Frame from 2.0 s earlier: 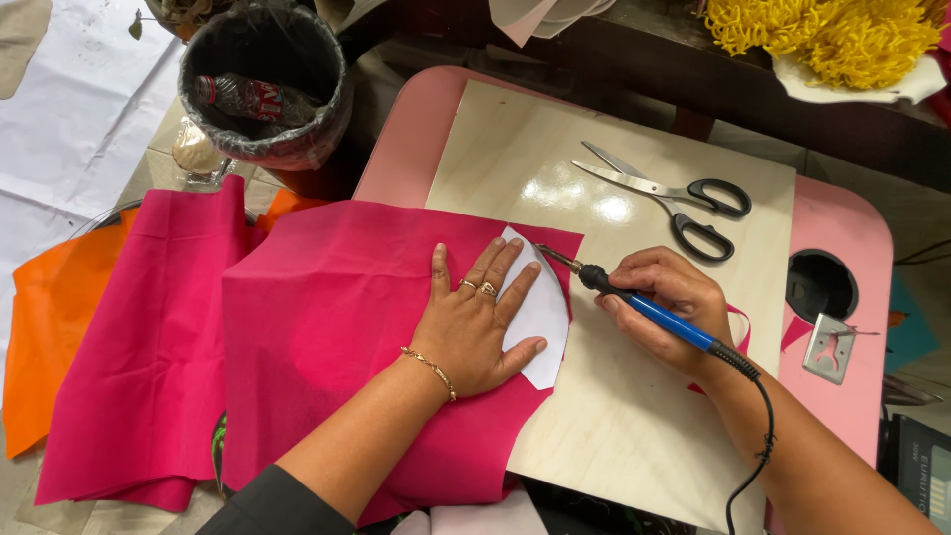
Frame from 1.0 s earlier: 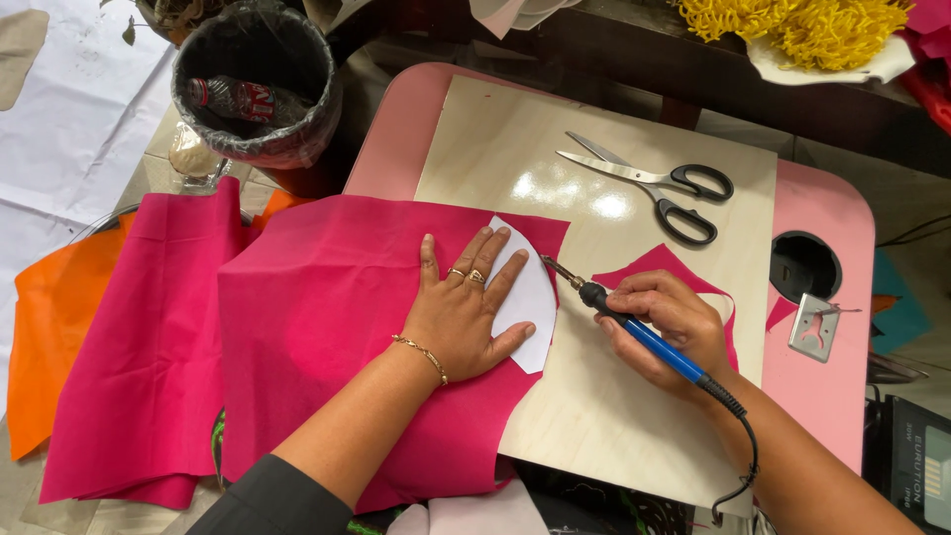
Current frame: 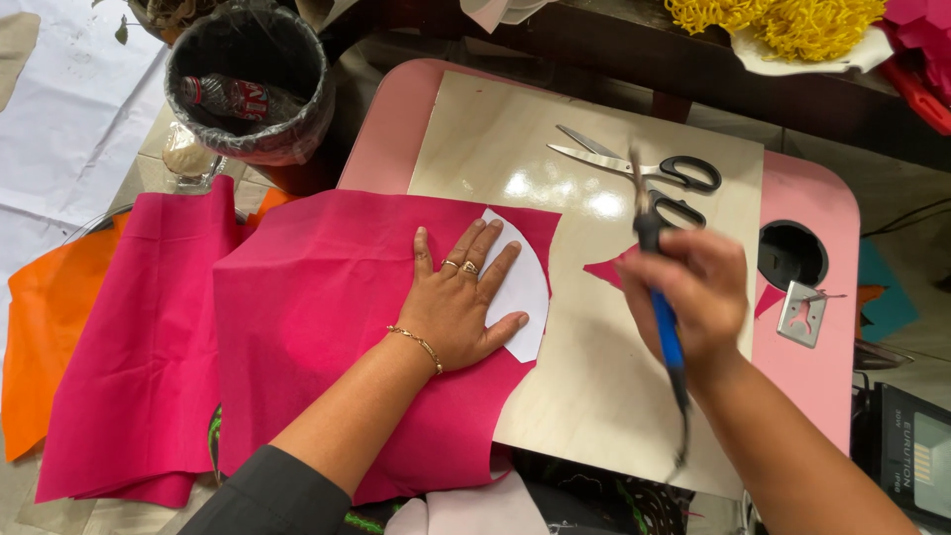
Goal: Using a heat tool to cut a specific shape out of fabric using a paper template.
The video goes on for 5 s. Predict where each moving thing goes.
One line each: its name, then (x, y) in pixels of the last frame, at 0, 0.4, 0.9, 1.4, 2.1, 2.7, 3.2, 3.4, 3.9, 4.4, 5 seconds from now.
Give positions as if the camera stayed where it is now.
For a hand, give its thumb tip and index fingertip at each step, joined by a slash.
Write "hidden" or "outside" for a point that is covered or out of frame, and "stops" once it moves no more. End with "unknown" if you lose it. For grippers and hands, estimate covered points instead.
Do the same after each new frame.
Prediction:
blue soldering iron: (658, 290) (573, 188) (570, 154) (545, 158) (588, 147) (734, 364) (593, 448) (529, 424) (476, 377) (466, 366) (463, 362)
jagged magenta fabric offcut: (627, 269) (656, 266) (608, 265) (622, 255) (623, 265) (643, 269) stops
left hand: (525, 317)/(515, 246) (525, 317)/(514, 247) (524, 317)/(515, 248) (524, 317)/(513, 247) (524, 316)/(515, 246) (520, 307)/(517, 233) (487, 259)/(504, 244) (475, 236)/(499, 243) (465, 232)/(495, 241) stops
right hand: (619, 267)/(630, 258) (527, 210)/(564, 176) (536, 185)/(561, 149) (507, 201)/(532, 153) (556, 166)/(579, 143) (690, 337)/(705, 349) (565, 431)/(569, 416) (514, 406)/(513, 390) (471, 356)/(464, 336) (460, 337)/(458, 327) (457, 334)/(455, 323)

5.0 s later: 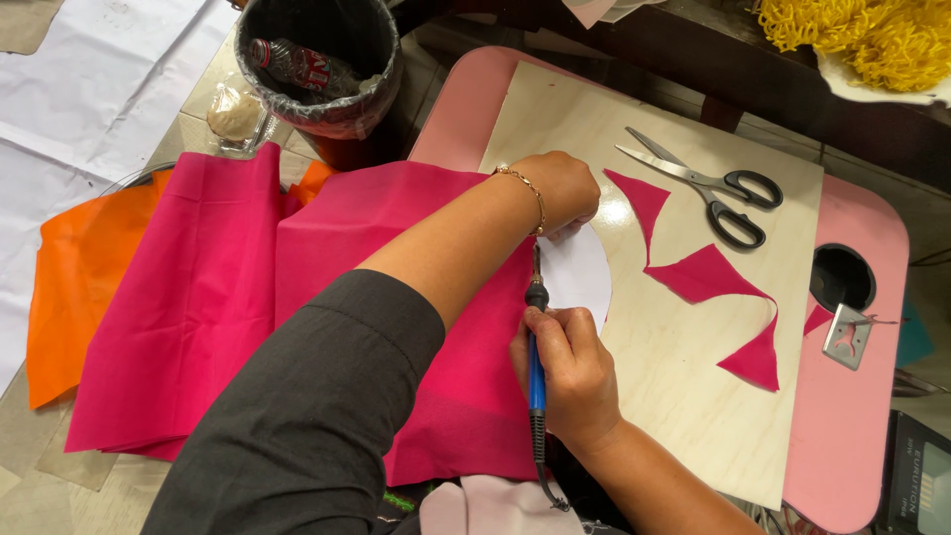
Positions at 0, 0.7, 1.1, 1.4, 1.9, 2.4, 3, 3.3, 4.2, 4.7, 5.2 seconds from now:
blue soldering iron: (536, 349) (533, 352) (536, 358) (540, 363) (546, 373) (553, 382) (564, 396) (567, 401) (585, 418) (596, 424) (607, 429)
left hand: (531, 223)/(554, 232) (531, 225)/(554, 234) (532, 228)/(559, 233) (536, 239)/(560, 234) (537, 241)/(560, 235) (538, 248)/(560, 233) (540, 254)/(557, 233) (539, 256)/(553, 235) (542, 262)/(554, 231) (542, 268)/(561, 241) (548, 279)/(561, 242)
right hand: (530, 322)/(533, 310) (529, 323)/(530, 313) (532, 329)/(533, 320) (533, 333)/(536, 326) (538, 343)/(540, 335) (543, 350)/(546, 344) (554, 364)/(557, 356) (558, 369)/(558, 362) (572, 384)/(573, 376) (577, 391)/(581, 384) (582, 400)/(592, 392)

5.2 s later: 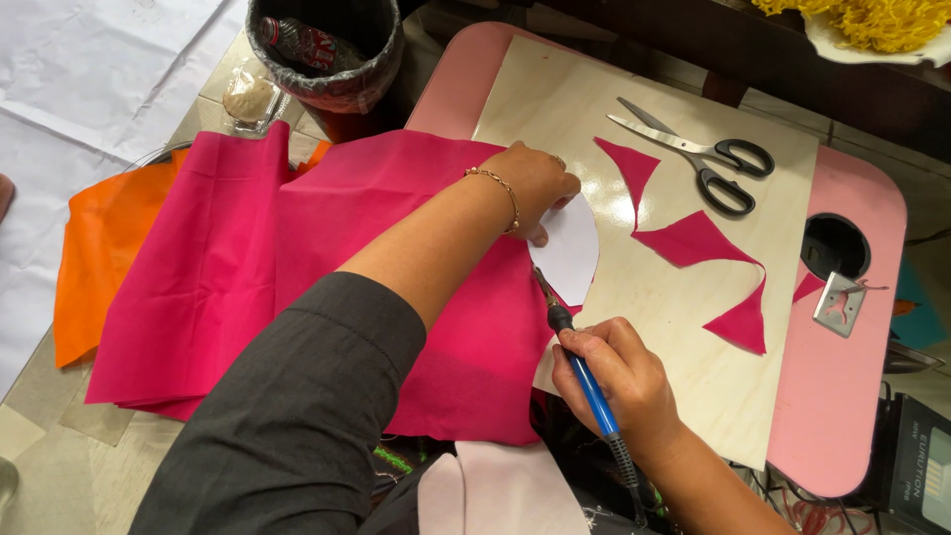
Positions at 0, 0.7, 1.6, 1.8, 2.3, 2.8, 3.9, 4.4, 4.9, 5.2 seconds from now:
blue soldering iron: (581, 372) (601, 379) (616, 388) (621, 390) (629, 394) (634, 397) (649, 405) (656, 410) (662, 415) (679, 399)
left hand: (538, 245)/(551, 210) (541, 250)/(556, 208) (544, 261)/(561, 207) (542, 261)/(562, 203) (542, 260)/(565, 197) (561, 286)/(572, 192) (569, 300)/(589, 202) (568, 300)/(589, 204) (567, 299)/(590, 206) (570, 309)/(592, 206)
right hand: (559, 345)/(567, 336) (574, 356)/(582, 341) (591, 367)/(598, 352) (596, 371)/(601, 355) (602, 378)/(609, 362) (606, 383)/(611, 366) (620, 389)/(626, 377) (625, 396)/(629, 381) (629, 399)/(634, 385) (652, 393)/(656, 377)

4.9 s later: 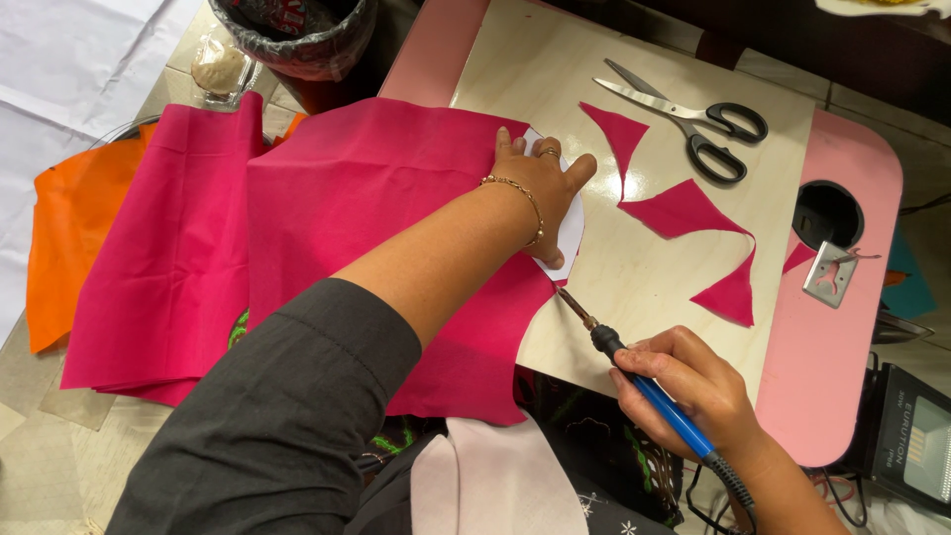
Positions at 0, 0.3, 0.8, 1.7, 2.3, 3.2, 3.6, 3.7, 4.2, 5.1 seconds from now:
blue soldering iron: (648, 388) (666, 372) (699, 279) (684, 274) (686, 273) (695, 273) (698, 273) (710, 272) (762, 329) (777, 83)
left hand: (553, 272)/(577, 174) (557, 282)/(579, 174) (559, 279)/(574, 163) (558, 279)/(572, 165) (558, 279)/(573, 166) (559, 279)/(570, 167) (558, 281)/(568, 169) (559, 280)/(567, 167) (564, 278)/(563, 158) (603, 266)/(557, 200)
right hand: (615, 373)/(620, 358) (638, 366)/(642, 350) (687, 283)/(691, 282) (671, 281)/(668, 269) (672, 280)/(670, 267) (682, 280)/(680, 268) (689, 278)/(688, 266) (708, 277)/(707, 264) (731, 301)/(764, 302) (749, 80)/(758, 68)

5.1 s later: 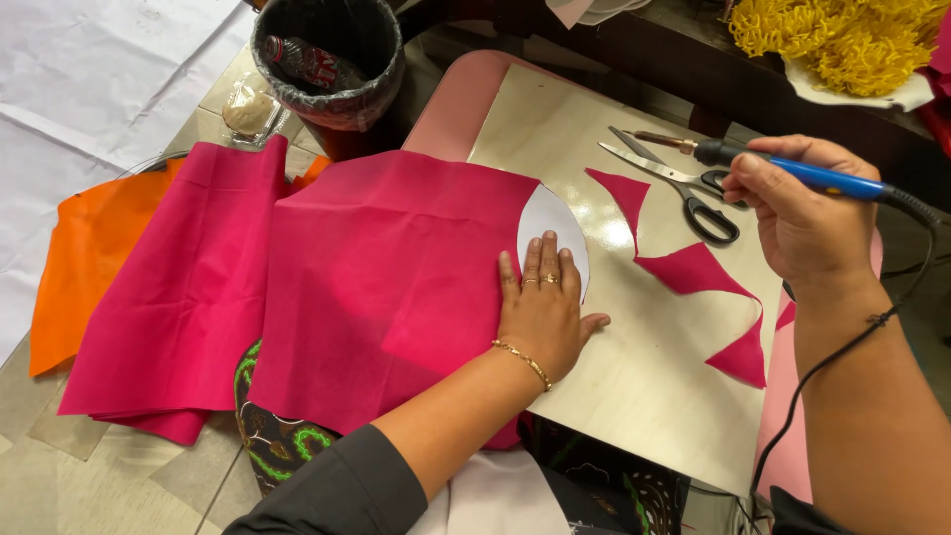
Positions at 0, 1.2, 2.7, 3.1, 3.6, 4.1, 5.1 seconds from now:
blue soldering iron: (765, 163) (669, 209) (622, 180) (624, 178) (630, 175) stops
magenta fabric sheet: (398, 290) (413, 263) (411, 251) stops
white paper petal template: (551, 256) (541, 293) stops
left hand: (606, 315)/(564, 251) (565, 327)/(562, 285) (567, 323)/(562, 282) (566, 322)/(561, 281) (566, 322)/(560, 282) (565, 322)/(560, 283) (553, 304)/(561, 266)
right hand: (741, 159)/(748, 150) (650, 205)/(660, 215) (597, 188)/(610, 191) (601, 186)/(612, 186) (610, 182)/(616, 182) stops

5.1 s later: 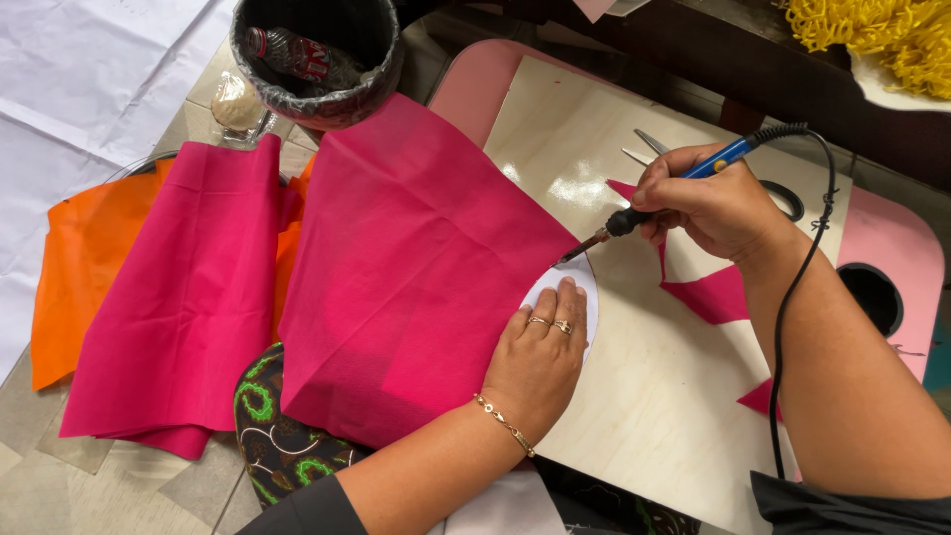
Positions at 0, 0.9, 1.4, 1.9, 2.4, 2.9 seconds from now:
blue soldering iron: (663, 193) (683, 189) (693, 185) (698, 183) (703, 183) (706, 184)
left hand: (569, 335)/(579, 292) (576, 335)/(582, 290) (569, 336)/(582, 290) (592, 341)/(588, 278) stops
right hand: (637, 201)/(648, 201) (656, 196)/(667, 201) (664, 190)/(674, 195) (667, 189)/(680, 192) (672, 187)/(684, 191) (677, 186)/(687, 190)

